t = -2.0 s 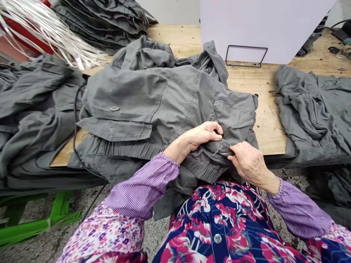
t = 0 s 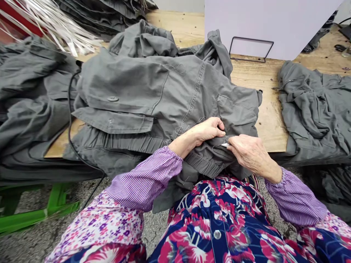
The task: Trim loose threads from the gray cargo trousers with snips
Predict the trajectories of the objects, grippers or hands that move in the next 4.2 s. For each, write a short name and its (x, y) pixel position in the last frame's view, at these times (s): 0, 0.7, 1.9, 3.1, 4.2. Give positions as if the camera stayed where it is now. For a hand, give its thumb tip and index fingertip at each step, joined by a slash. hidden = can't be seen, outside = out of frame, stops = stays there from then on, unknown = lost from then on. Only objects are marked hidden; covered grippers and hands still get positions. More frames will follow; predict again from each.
gray cargo trousers: (175, 101) (176, 102) (178, 106) (180, 106) (183, 105)
thread snips: (227, 146) (237, 134) (242, 141) (240, 147) (253, 139)
left hand: (226, 135)/(226, 131) (226, 129)/(223, 124) (230, 133)/(224, 127) (228, 137)/(224, 127) (223, 158)/(237, 154)
right hand: (228, 147)/(232, 150) (235, 134)/(235, 136) (240, 143)/(238, 144) (237, 150)/(237, 146) (248, 139)/(243, 144)

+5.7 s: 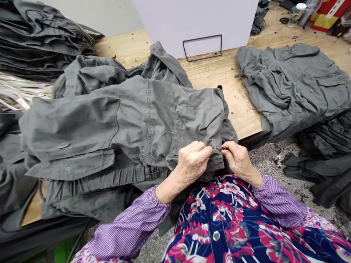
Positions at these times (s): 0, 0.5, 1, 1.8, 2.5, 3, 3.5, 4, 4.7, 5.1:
gray cargo trousers: (137, 126) (136, 127) (137, 126) (133, 130) (129, 128) stops
thread snips: (224, 150) (237, 148) (213, 167) (215, 148) (220, 132) (218, 148) (218, 146) (223, 142) (215, 143) (213, 145)
left hand: (209, 151)/(209, 156) (214, 146)/(215, 152) (208, 133)/(207, 132) (205, 134)/(201, 130) (206, 137)/(210, 141) (208, 137)/(211, 142) (210, 140)/(213, 145) (207, 136)/(208, 140) (205, 134)/(207, 137) (207, 139)/(210, 143)
right hand: (223, 151)/(221, 150) (224, 157)/(230, 151) (217, 159)/(208, 156) (202, 149)/(207, 154) (216, 137)/(215, 136) (219, 148)/(224, 149) (218, 152)/(225, 154) (224, 145)/(222, 145) (216, 144)/(219, 146) (213, 147)/(219, 148)

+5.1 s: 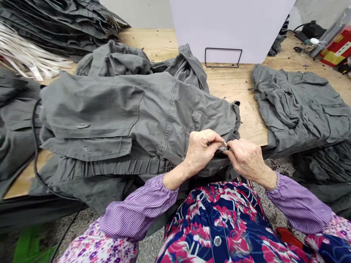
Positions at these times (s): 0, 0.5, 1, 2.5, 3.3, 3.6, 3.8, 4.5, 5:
gray cargo trousers: (154, 117) (154, 119) (153, 121) (151, 131) (152, 130) (151, 129) (150, 129) (150, 130) (145, 135)
thread snips: (224, 149) (229, 151) (222, 147) (210, 148) (208, 145) (208, 144) (210, 143) (211, 146) (224, 147)
left hand: (224, 142)/(225, 146) (228, 172)/(233, 179) (204, 163)/(201, 157) (196, 148)/(190, 130) (194, 146)/(188, 131) (194, 147)/(189, 132) (194, 147)/(189, 133) (202, 179)/(193, 176) (202, 169)/(200, 167)
right hand: (225, 151)/(230, 153) (229, 154)/(230, 151) (216, 145)/(213, 150) (205, 141)/(203, 147) (209, 148)/(211, 145) (211, 147)/(211, 147) (209, 147)/(211, 144) (204, 150)/(204, 137) (207, 144)/(215, 150)

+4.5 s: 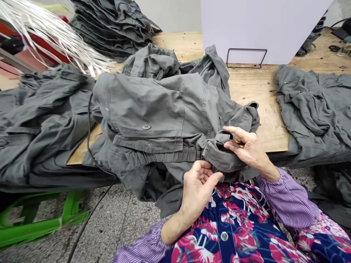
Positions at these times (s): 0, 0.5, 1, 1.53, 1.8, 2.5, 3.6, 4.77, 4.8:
gray cargo trousers: (178, 121) (175, 124) (178, 121) (180, 120) (180, 115) (183, 110) stops
thread snips: (230, 142) (245, 143) (252, 127) (251, 122) (249, 143) (258, 134) (281, 139) (273, 140) (275, 140)
left hand: (219, 171)/(210, 167) (221, 161)/(219, 159) (225, 155)/(223, 146) (233, 139)/(235, 133) (239, 137)/(238, 135) (249, 134)/(249, 131) (248, 137)/(246, 137) (248, 141)/(244, 139) (248, 141)/(244, 139)
right hand: (223, 144)/(224, 132) (228, 138)/(235, 146) (239, 120)/(243, 127) (242, 118)/(245, 118) (240, 140)/(243, 147) (248, 131)/(247, 125) (260, 135)/(259, 141) (257, 138)/(258, 147) (257, 138)/(259, 146)

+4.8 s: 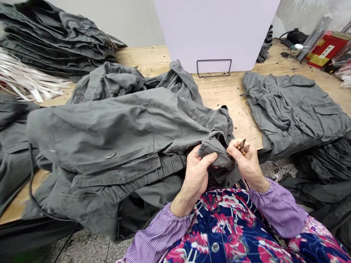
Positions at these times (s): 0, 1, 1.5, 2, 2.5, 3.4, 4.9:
gray cargo trousers: (145, 135) (146, 136) (148, 136) (148, 138) (147, 138) (144, 143) (149, 144)
thread snips: (243, 148) (232, 156) (240, 162) (245, 157) (231, 161) (224, 137) (222, 147)
left hand: (219, 154)/(215, 151) (221, 158)/(215, 155) (219, 157)/(212, 152) (224, 163)/(215, 156) (221, 160)/(211, 151) (193, 169)/(179, 163) (184, 142)/(180, 135)
right hand: (228, 148)/(231, 155) (231, 160)/(228, 159) (228, 162)/(226, 163) (229, 162)/(232, 167) (230, 165)/(228, 160) (214, 145)/(216, 143) (204, 158)/(202, 151)

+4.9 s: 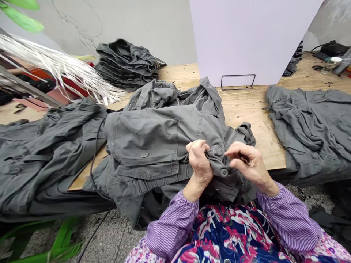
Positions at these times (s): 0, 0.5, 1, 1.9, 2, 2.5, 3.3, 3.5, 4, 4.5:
thread snips: (242, 158) (233, 145) (318, 158) (241, 167) (243, 171) (248, 165) (233, 133) (247, 132) (248, 138) (260, 136)
left hand: (206, 148)/(203, 142) (210, 150)/(204, 144) (206, 147)/(210, 140) (215, 147)/(216, 153) (211, 144)/(214, 143) (219, 146)/(223, 145) (224, 143)/(218, 132) (223, 136)/(215, 130) (225, 139)/(216, 133) (231, 144)/(223, 131)
right hand: (225, 166)/(223, 159) (217, 147)/(222, 154) outside/(347, 158) (231, 160)/(225, 161) (235, 162)/(229, 165) (234, 159)/(233, 154) (221, 135)/(228, 139) (231, 136)/(233, 133) (233, 135)/(235, 142) (242, 135)/(244, 143)

